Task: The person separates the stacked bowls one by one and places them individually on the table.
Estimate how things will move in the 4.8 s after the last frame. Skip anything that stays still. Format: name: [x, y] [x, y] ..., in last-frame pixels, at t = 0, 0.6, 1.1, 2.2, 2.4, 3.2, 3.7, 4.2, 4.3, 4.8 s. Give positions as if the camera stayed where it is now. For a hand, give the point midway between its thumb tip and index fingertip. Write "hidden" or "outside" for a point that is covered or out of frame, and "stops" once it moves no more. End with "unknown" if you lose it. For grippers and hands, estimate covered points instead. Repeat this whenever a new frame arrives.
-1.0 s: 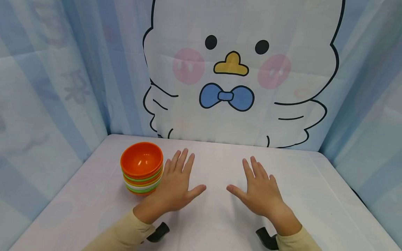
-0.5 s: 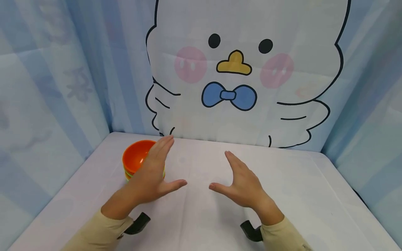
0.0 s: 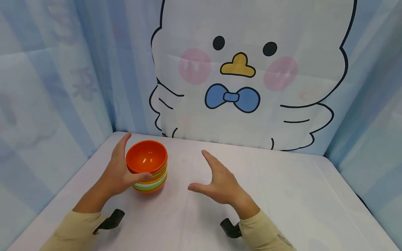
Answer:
dark orange plastic bowl: [146, 157] [146, 157] [146, 157] [157, 158] [157, 158] [158, 158] [158, 159] [159, 158] [160, 157] [163, 148]
left hand: [144, 152] [143, 158] [146, 161] [159, 162] stops
right hand: [197, 167] [185, 165] [174, 162] [164, 157] [164, 157] [165, 156] [165, 156] [166, 154] [167, 153] [170, 147]

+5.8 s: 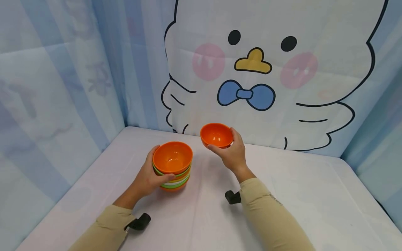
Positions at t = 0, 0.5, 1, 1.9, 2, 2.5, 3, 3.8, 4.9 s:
dark orange plastic bowl: [217, 135] [218, 147] [216, 148] [214, 145] stops
orange plastic bowl: [173, 158] [173, 158] [173, 158] [173, 158] [173, 158] [173, 158] [171, 159] [183, 148] [236, 147]
right hand: [221, 136] [222, 145] [220, 148] [223, 145] [224, 143] [198, 147] [177, 157] [189, 146] [240, 146]

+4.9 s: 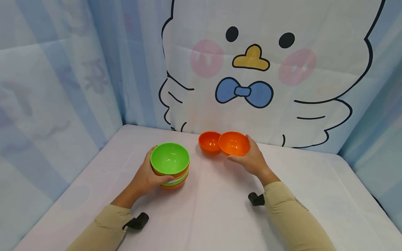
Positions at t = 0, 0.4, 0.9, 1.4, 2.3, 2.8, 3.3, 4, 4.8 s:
orange plastic bowl: [234, 144] [241, 148] [240, 150] [241, 150] stops
green plastic bowl: [170, 159] [170, 159] [170, 159] [170, 159] [170, 159] [170, 159] [170, 159] [169, 159] [174, 152]
right hand: [238, 144] [245, 147] [245, 150] unknown

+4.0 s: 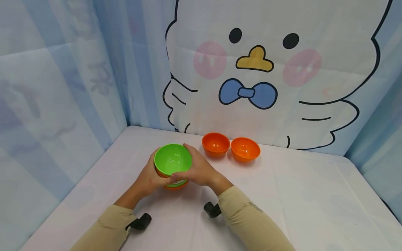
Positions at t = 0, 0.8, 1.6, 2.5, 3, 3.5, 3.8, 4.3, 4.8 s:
green plastic bowl: [173, 160] [177, 153] [215, 146] [216, 169] [215, 169] [216, 166] stops
right hand: [179, 157] [183, 150] [218, 146] [219, 167] [218, 169] [218, 166] [216, 166] [208, 156] [178, 159]

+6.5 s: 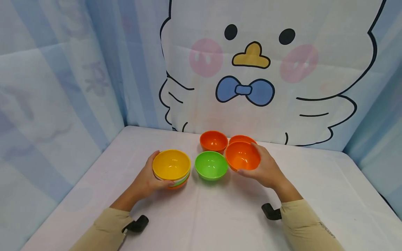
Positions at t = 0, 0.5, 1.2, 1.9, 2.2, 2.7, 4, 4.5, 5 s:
orange plastic bowl: [242, 157] [247, 170] [245, 171] [244, 170] stops
yellow plastic bowl: [171, 165] [171, 165] [171, 165] [171, 165] [171, 165] [171, 165] [182, 158] [208, 170] [211, 195]
right hand: [243, 156] [249, 167] [246, 168] [248, 165] [246, 159] [198, 158] [187, 157] [210, 168] [215, 194]

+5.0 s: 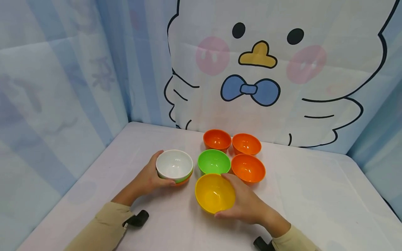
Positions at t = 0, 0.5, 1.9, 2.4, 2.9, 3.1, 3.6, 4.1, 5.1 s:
white plastic bowl: [174, 165] [174, 165] [174, 165] [172, 164] [171, 164] [173, 160] [201, 152] [243, 174] [254, 203]
right hand: [218, 192] [216, 195] [193, 161] [178, 162] [177, 163] [179, 159] [205, 152] [244, 174] [257, 202]

